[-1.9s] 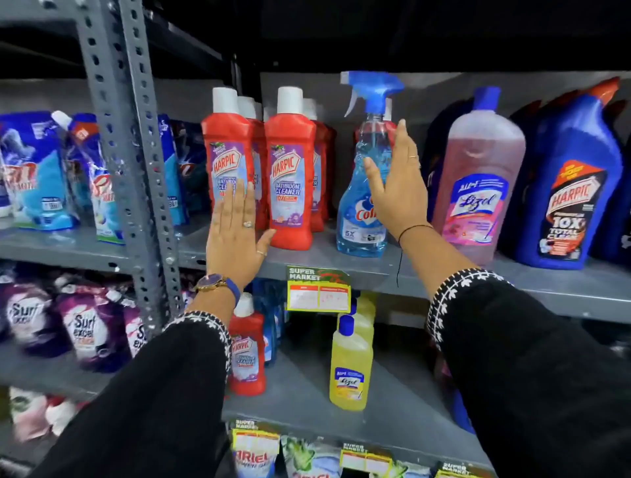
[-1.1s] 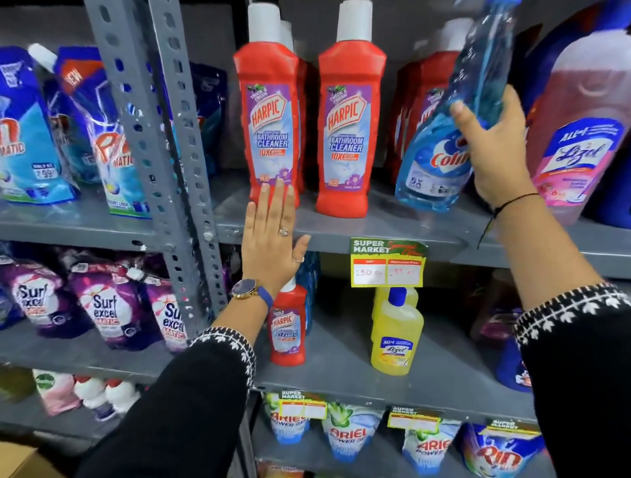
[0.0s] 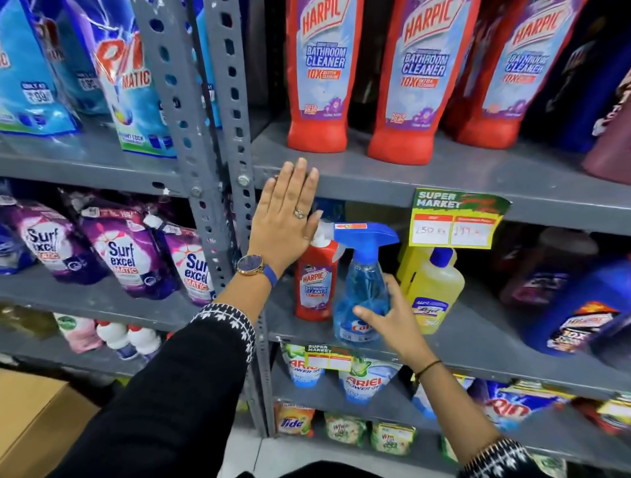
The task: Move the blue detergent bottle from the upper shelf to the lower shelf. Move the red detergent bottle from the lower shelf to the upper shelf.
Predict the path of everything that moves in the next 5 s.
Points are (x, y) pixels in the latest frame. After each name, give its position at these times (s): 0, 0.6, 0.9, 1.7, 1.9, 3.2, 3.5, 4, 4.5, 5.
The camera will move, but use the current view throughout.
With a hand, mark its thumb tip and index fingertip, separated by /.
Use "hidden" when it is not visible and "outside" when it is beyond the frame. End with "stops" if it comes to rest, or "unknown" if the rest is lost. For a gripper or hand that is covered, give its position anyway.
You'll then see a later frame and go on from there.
blue Colin spray bottle: (361, 291) (370, 265) stops
red Harpic bathroom cleaner bottle: (317, 279) (317, 279) (317, 279) (317, 277) (322, 280) outside (576, 24) (576, 45) stops
left hand: (317, 203)/(311, 166) (318, 203)/(308, 167) (318, 203)/(308, 166) (317, 203)/(308, 168) (316, 203)/(310, 168) (356, 173)/(328, 115) (381, 157)/(354, 92) (379, 158)/(353, 94) (381, 155)/(354, 89) (564, 118)/(544, 28)
right hand: (353, 308)/(365, 276) (364, 268)/(374, 255) (364, 269)/(374, 254) (312, 292)/(324, 271) (316, 295)/(329, 277) (576, 15)/outside (571, 50)/(586, 27) (577, 64)/(579, 48) (578, 67)/(598, 45) outside

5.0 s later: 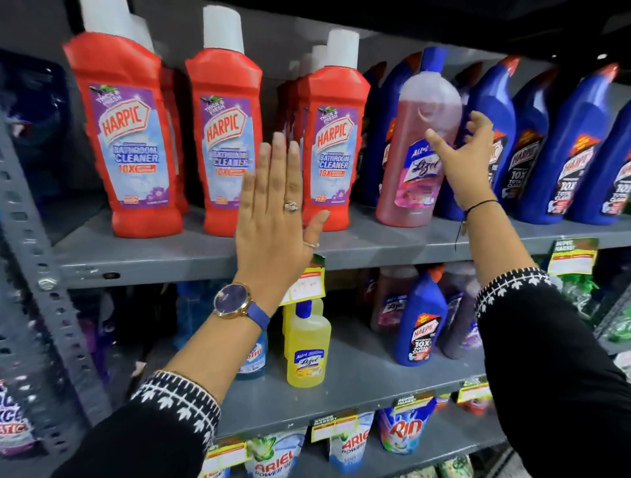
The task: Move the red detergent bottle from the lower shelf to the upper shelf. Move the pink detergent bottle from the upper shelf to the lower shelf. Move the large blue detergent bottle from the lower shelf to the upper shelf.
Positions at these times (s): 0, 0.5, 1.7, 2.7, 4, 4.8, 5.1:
pink Lizol bottle: (419, 148) (440, 147) (495, 338) (383, 323) (397, 327) stops
large blue Harpic toilet cleaner bottle: (421, 320) (421, 320) (421, 320) (421, 320) (424, 326) (509, 221) (501, 159)
left hand: (322, 196)/(285, 141) (402, 213)/(380, 168) (383, 216)/(377, 170) (382, 215)/(374, 172) (385, 218)/(374, 172) (388, 214)/(370, 173) (392, 214)/(369, 172)
right hand: (426, 133)/(465, 117) (420, 141)/(425, 134) (458, 360)/(457, 306) (364, 330)/(369, 305) (421, 337)/(432, 310) (511, 244)/(493, 204) (496, 162)/(487, 138)

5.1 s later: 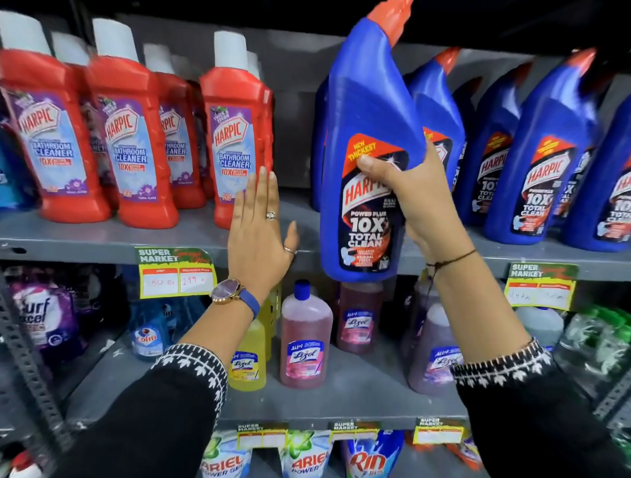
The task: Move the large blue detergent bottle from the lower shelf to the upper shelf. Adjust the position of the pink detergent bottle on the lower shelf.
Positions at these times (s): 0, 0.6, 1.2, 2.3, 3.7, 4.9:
pink Lizol bottle: (305, 340) (305, 340) (305, 340) (304, 339) (365, 341) (368, 339)
large blue Harpic toilet cleaner bottle: (369, 158) (355, 152) (346, 150) stops
right hand: (356, 161)/(378, 137) (345, 142)/(370, 130) (336, 139)/(361, 131) (302, 338)/(328, 306) (372, 342)/(377, 317) (379, 341)/(383, 316)

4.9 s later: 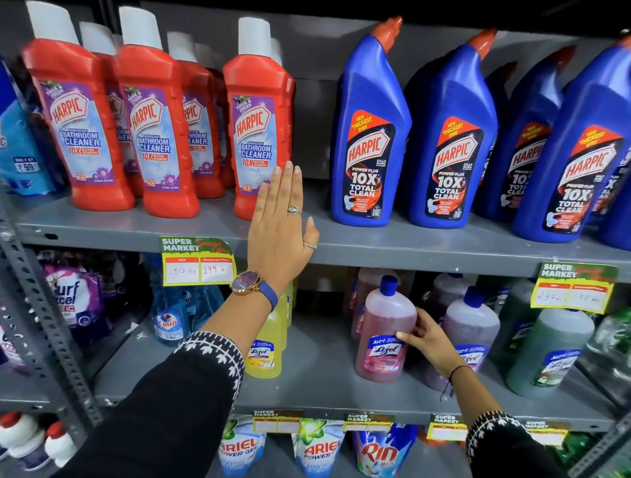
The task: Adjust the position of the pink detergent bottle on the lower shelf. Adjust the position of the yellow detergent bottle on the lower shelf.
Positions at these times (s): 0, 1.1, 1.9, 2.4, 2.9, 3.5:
blue Colin spray bottle: (206, 307) (206, 307) (180, 317) (189, 317) (143, 321) (127, 326)
left hand: (304, 216)/(293, 168) (156, 199)/(117, 150) (117, 220)/(87, 177) (116, 221)/(90, 181) (114, 221)/(90, 182) (119, 227)/(92, 183)
right hand: (396, 335)/(401, 311) (271, 324)/(279, 294) (177, 300)/(202, 296) (193, 317)/(214, 304) (147, 338)/(168, 315) (125, 337)/(160, 309)

